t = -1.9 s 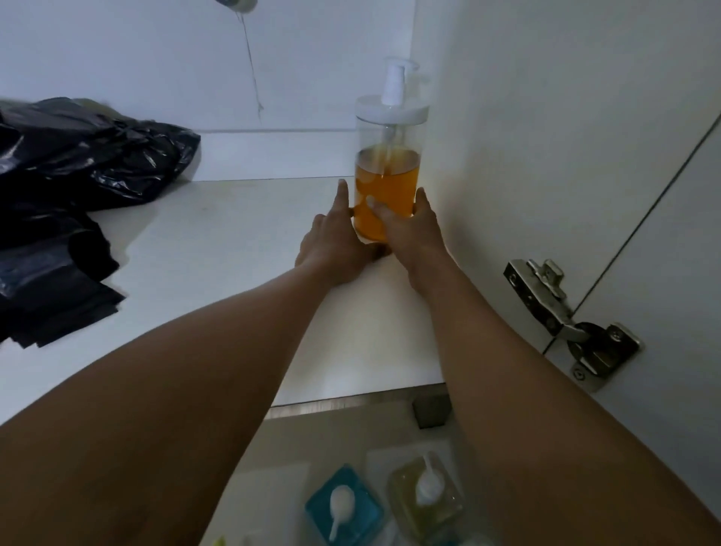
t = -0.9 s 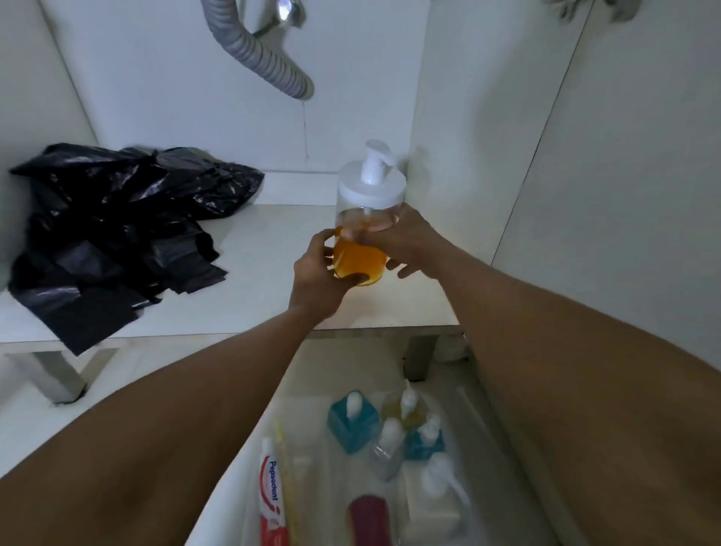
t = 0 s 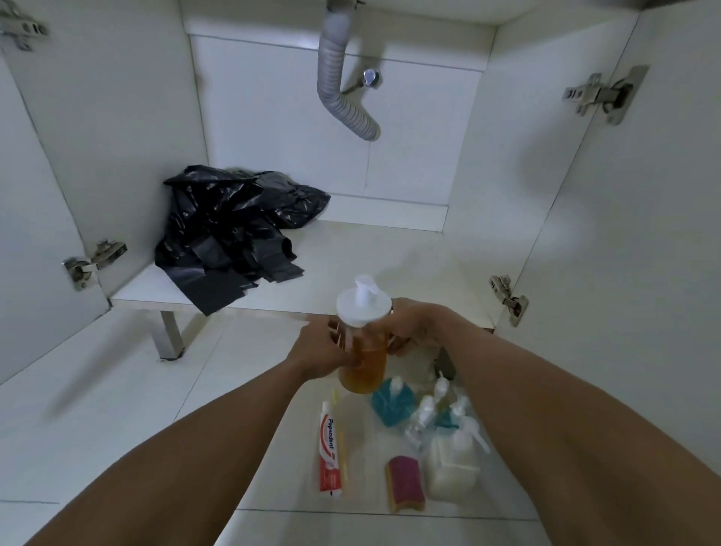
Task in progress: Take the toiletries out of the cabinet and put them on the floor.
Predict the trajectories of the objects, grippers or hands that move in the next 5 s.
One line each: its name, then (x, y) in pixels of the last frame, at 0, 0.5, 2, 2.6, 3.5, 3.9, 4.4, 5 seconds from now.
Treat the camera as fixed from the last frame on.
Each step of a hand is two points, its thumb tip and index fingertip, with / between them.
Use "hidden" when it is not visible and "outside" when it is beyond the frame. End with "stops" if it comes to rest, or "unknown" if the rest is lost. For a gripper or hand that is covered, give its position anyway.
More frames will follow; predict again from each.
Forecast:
tall orange soap dispenser: (363, 341) (364, 350) (362, 382) (347, 386) stops
black plastic bags: (231, 229) (231, 229) (231, 229) (249, 229) (240, 243) (225, 265) (223, 297) (180, 401)
left hand: (360, 363)/(348, 332) (366, 367)/(345, 335) (358, 361)/(343, 340) (238, 244)/(215, 238) (210, 269)/(197, 251) (206, 291)/(195, 261) (170, 287)/(172, 287) (135, 454)/(140, 455)
right hand: (368, 338)/(373, 327) (373, 364)/(373, 324) (370, 348)/(366, 320) (285, 261)/(283, 254) (226, 262)/(230, 259) (209, 290)/(210, 288) (202, 294)/(233, 280) (170, 431)/(164, 435)

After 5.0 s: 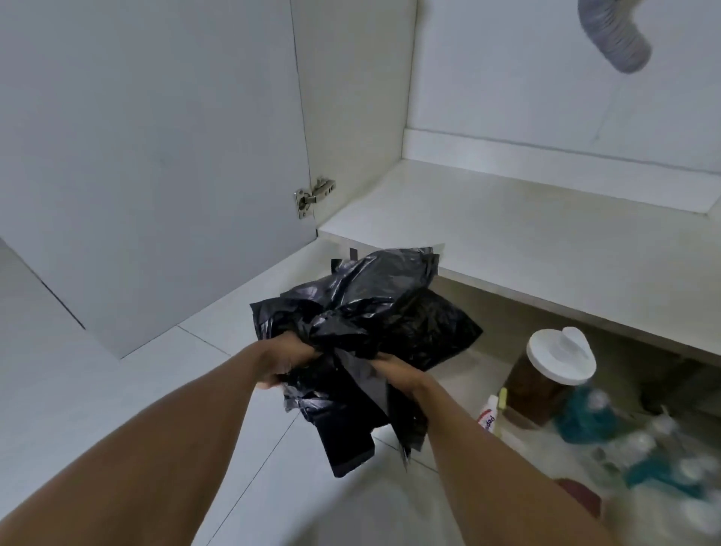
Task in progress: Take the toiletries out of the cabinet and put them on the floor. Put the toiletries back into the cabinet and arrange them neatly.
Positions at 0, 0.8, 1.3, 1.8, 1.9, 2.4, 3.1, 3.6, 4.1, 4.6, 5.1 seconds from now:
black plastic bags: (355, 332) (337, 383) (331, 395) (321, 365) stops
clear tray with toothpaste and toothbrush: (493, 418) (493, 418) (493, 418) (493, 418) (493, 418) (475, 461) (417, 188) outside hidden outside outside
left hand: (326, 367)/(327, 368) (338, 390)/(316, 323) (347, 334)/(330, 321) (472, 417)/(459, 392) (460, 420)/(447, 397) (449, 445)/(442, 445) (384, 158)/(376, 170) outside unknown
right hand: (353, 359)/(348, 360) (344, 417)/(346, 385) (381, 383)/(383, 377) (545, 464)/(555, 450) (536, 471)/(545, 460) (507, 473)/(523, 462) (459, 185)/(467, 180) outside unknown

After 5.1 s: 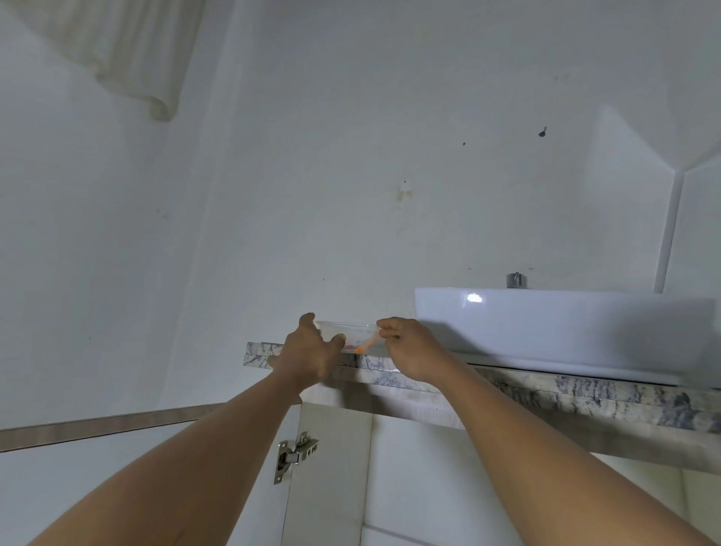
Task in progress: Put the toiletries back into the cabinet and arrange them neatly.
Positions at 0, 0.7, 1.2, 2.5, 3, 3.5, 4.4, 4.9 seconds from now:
left hand: (342, 331)/(310, 313) (348, 343)/(313, 311) (440, 413)/(419, 394) outside outside outside outside outside
right hand: (393, 338)/(379, 321) (389, 339)/(390, 308) (515, 434)/(504, 387) outside outside outside outside outside

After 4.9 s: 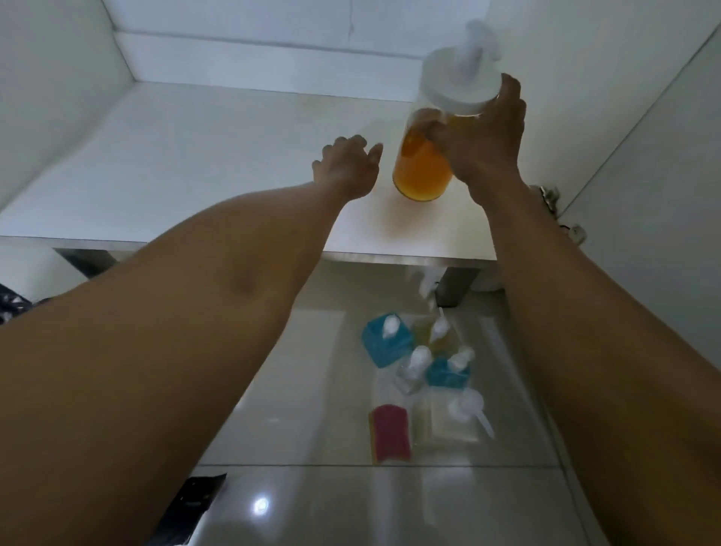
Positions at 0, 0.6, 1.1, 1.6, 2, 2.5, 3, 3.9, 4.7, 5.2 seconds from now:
tall orange soap dispenser: (440, 129) (435, 106) (454, 83) (452, 81) (453, 70) (459, 69) stops
square blue soap bottle: (386, 339) (386, 339) (386, 339) (386, 339) (386, 339) (386, 339) (386, 339) (386, 339) (390, 334) (365, 357)
left hand: (378, 146)/(362, 146) (381, 165)/(368, 156) (380, 164)/(368, 155) (379, 163)/(368, 154) (381, 164)/(369, 154) (382, 167)/(370, 157) (370, 197)/(363, 188) (397, 381)/(379, 349) (396, 360)/(373, 325) (369, 388)/(354, 358)
right hand: (414, 120)/(485, 77) (404, 93)/(468, 61) (436, 61)/(497, 35) (447, 73)/(471, 36) (459, 56)/(475, 20) (414, 136)/(423, 124) (428, 218)/(433, 219) (480, 411)/(468, 396) (438, 446)/(457, 378) (430, 443)/(452, 380)

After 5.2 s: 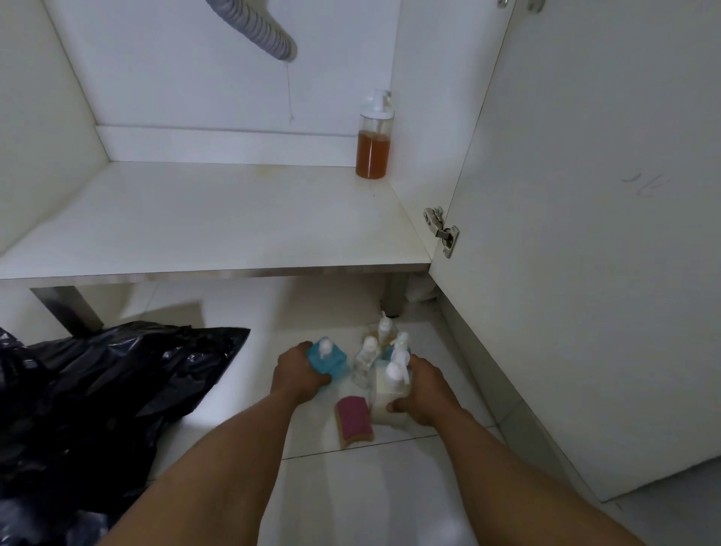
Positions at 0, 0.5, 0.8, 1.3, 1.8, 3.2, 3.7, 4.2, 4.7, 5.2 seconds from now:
square blue soap bottle: (327, 359) (312, 323) (305, 234) (312, 224) (308, 230) (321, 193) (322, 194) (323, 193) (325, 194) (348, 194)
cream pump bottle: (391, 393) (388, 279) (393, 199) (380, 211) (374, 217) (383, 169) (376, 163) (379, 157) stops
left hand: (331, 380)/(317, 359) (309, 333)/(298, 296) (305, 240)/(285, 209) (315, 234)/(290, 204) (306, 231)/(282, 206) (338, 202)/(306, 192) (338, 200)/(306, 189) (338, 201)/(306, 188) (341, 201)/(307, 194) (341, 214)/(327, 191)
right hand: (384, 409)/(397, 359) (382, 284)/(399, 241) (386, 206)/(403, 167) (370, 211)/(390, 177) (366, 216)/(386, 185) (362, 182)/(397, 170) (363, 174)/(386, 155) (368, 182)/(374, 163) (331, 162)/(339, 178) (335, 188)/(356, 175)

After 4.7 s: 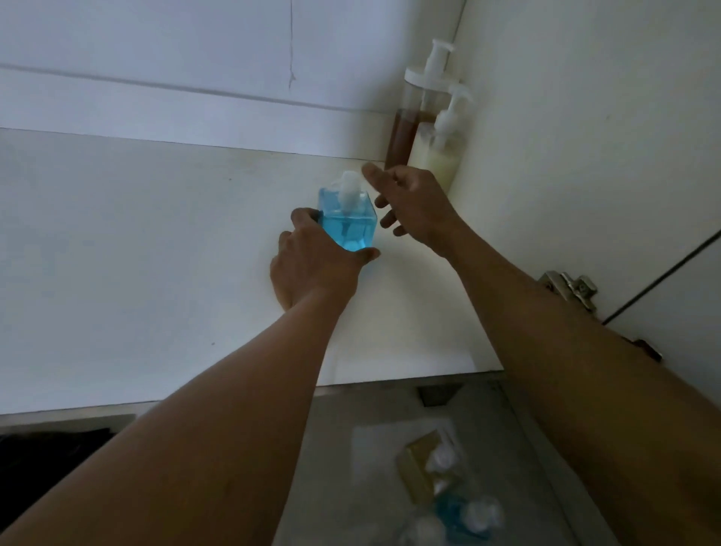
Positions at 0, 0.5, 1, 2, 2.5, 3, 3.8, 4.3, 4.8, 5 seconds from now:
square blue soap bottle: (348, 218) (386, 218) (423, 205) (450, 203) stops
small clear pump bottle: (422, 534) (422, 534) (422, 534) (422, 534) (422, 534) (412, 524) (400, 506) (377, 445) (361, 346) (357, 294)
square yellow soap bottle: (428, 467) (428, 467) (428, 467) (428, 467) (428, 467) (426, 470) (429, 456) (456, 448) (462, 330) (461, 281)
left hand: (376, 233)/(316, 214) (373, 253)/(350, 210) (371, 249)/(347, 237) (355, 273)/(350, 266) (419, 513)/(374, 450) outside/(398, 490) outside/(402, 516) (412, 509)/(361, 443) (391, 345)/(331, 301) (378, 290)/(331, 252)
right hand: (366, 164)/(373, 190) (366, 209)/(400, 185) (424, 200)/(437, 183) (434, 307)/(427, 289) (494, 444)/(478, 415) (459, 475)/(457, 456) (437, 446)/(451, 444) (450, 450)/(499, 414) (494, 300)/(523, 266) (480, 253)/(509, 231)

